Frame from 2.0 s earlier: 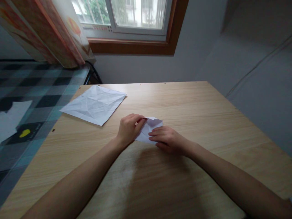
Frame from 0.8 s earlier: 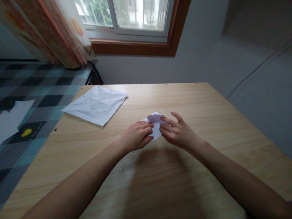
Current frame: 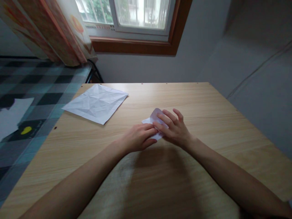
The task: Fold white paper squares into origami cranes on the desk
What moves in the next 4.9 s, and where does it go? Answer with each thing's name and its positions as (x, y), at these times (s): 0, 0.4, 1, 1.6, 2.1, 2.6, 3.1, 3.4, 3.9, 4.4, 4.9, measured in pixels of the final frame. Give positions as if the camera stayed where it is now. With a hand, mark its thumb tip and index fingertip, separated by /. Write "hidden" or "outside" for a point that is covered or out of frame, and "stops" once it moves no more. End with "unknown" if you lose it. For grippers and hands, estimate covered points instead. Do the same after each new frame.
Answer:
small folded white origami paper: (155, 125) (157, 124) (155, 135) (157, 141) (155, 134) (155, 134) (156, 132) (156, 132) (156, 134) (165, 117) (156, 129)
left hand: (156, 141)/(156, 136) (155, 142)/(157, 140) (150, 123)/(150, 123) (153, 129)/(150, 133) (147, 122)/(150, 124) (153, 135)/(149, 132) (151, 132)/(148, 132) (151, 134)/(150, 132) (155, 143)/(151, 130) (152, 132)/(150, 121) (151, 130)/(152, 130)
right hand: (160, 128)/(153, 126) (163, 120)/(164, 110) (157, 126)/(160, 129) (160, 120)/(158, 124) (162, 124)/(159, 126) (156, 133)/(155, 130) (153, 154)/(160, 150) (155, 150)/(158, 147) (163, 125)/(166, 114) (171, 121)/(168, 118) (155, 132)/(153, 122)

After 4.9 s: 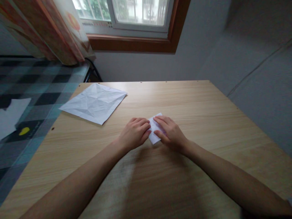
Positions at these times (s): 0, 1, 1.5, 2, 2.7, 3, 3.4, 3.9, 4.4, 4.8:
left hand: (150, 130)/(151, 130) (153, 141)/(150, 129) (152, 136)/(149, 129) (150, 129)/(147, 130) (149, 128)/(151, 128) (147, 129)/(153, 131) (153, 138)/(154, 131) (154, 145)/(155, 130) (156, 143)/(156, 130) (158, 148)/(153, 131)
right hand: (154, 132)/(152, 121) (163, 135)/(163, 127) (162, 134)/(162, 131) (160, 133)/(164, 134) (170, 124)/(165, 117) (168, 126)/(162, 120) (168, 128)/(162, 123) (165, 131)/(161, 124) (160, 130)/(159, 125) (156, 142)/(159, 144)

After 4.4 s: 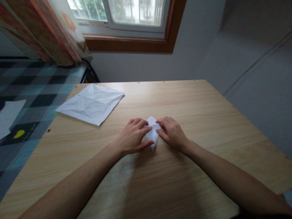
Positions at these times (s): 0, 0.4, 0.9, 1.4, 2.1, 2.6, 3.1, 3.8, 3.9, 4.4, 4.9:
left hand: (153, 142)/(153, 130) (155, 148)/(150, 131) (154, 151)/(151, 130) (154, 149)/(154, 120) (153, 141)/(143, 136) (152, 141)/(145, 137) (148, 134)/(147, 134) (147, 132)/(143, 134) (146, 131)/(143, 134) (150, 135)/(145, 136) (148, 132)/(147, 130)
right hand: (157, 129)/(156, 124) (153, 142)/(156, 144) (157, 131)/(158, 130) (157, 147)/(161, 138) (162, 131)/(158, 131) (162, 130)/(158, 127) (165, 130)/(158, 127) (164, 127)/(162, 127) (164, 128)/(164, 126) (149, 140)/(147, 135) (152, 140)/(148, 135)

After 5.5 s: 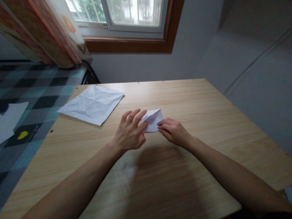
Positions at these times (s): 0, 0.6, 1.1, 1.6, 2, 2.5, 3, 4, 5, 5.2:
small folded white origami paper: (152, 122) (151, 124) (150, 124) (146, 125) (153, 122) (155, 123) (155, 123) (157, 121) (160, 124) (160, 125)
left hand: (142, 131)/(147, 125) (147, 129)/(143, 129) (143, 125)/(141, 106) (138, 116)/(134, 127) (145, 126)/(140, 132) (152, 135)/(151, 130) (150, 136)/(150, 132) (151, 136)/(155, 132) (151, 138)/(161, 134) (151, 138)/(160, 136)
right hand: (159, 129)/(158, 132) (158, 138)/(156, 133) (157, 136)/(153, 138) (158, 141)/(152, 144) (155, 136)/(149, 135) (158, 133)/(153, 135) (163, 129)/(163, 133) (165, 122)/(160, 118) (171, 118)/(170, 121) (167, 119)/(169, 122)

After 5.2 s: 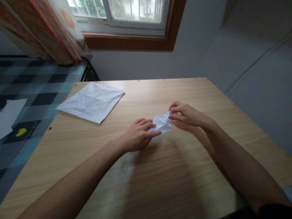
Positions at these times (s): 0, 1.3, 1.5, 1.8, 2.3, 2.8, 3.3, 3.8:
small folded white origami paper: (161, 123) (161, 124) (162, 124) (161, 121) (153, 121) stops
left hand: (151, 137)/(161, 134) (150, 139)/(161, 137) (150, 139)/(160, 137) (153, 139)/(160, 134) (153, 137)/(157, 130) stops
right hand: (168, 117)/(171, 120) (171, 117)/(171, 123) (172, 108)/(176, 112) (175, 100)/(174, 96) (158, 116)/(156, 109) (158, 117)/(150, 108) (155, 115)/(150, 106) (157, 111)/(157, 98)

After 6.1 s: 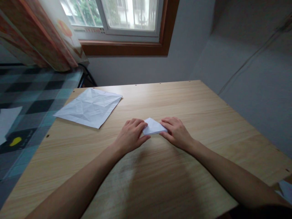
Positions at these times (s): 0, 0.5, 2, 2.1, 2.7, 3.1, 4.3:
small folded white origami paper: (153, 127) (153, 127) (152, 126) (152, 127) (153, 136) (153, 133) (152, 128)
left hand: (149, 136)/(147, 127) (148, 131)/(148, 129) (149, 133)/(146, 131) (149, 132)/(147, 132) (147, 131)/(148, 132) (146, 129)/(147, 124) (148, 129)/(148, 118)
right hand: (160, 133)/(159, 125) (163, 127)/(160, 126) (159, 135)/(160, 137) (159, 136)/(158, 138) (162, 134)/(156, 133) (157, 125)/(159, 122) (158, 124)/(157, 123)

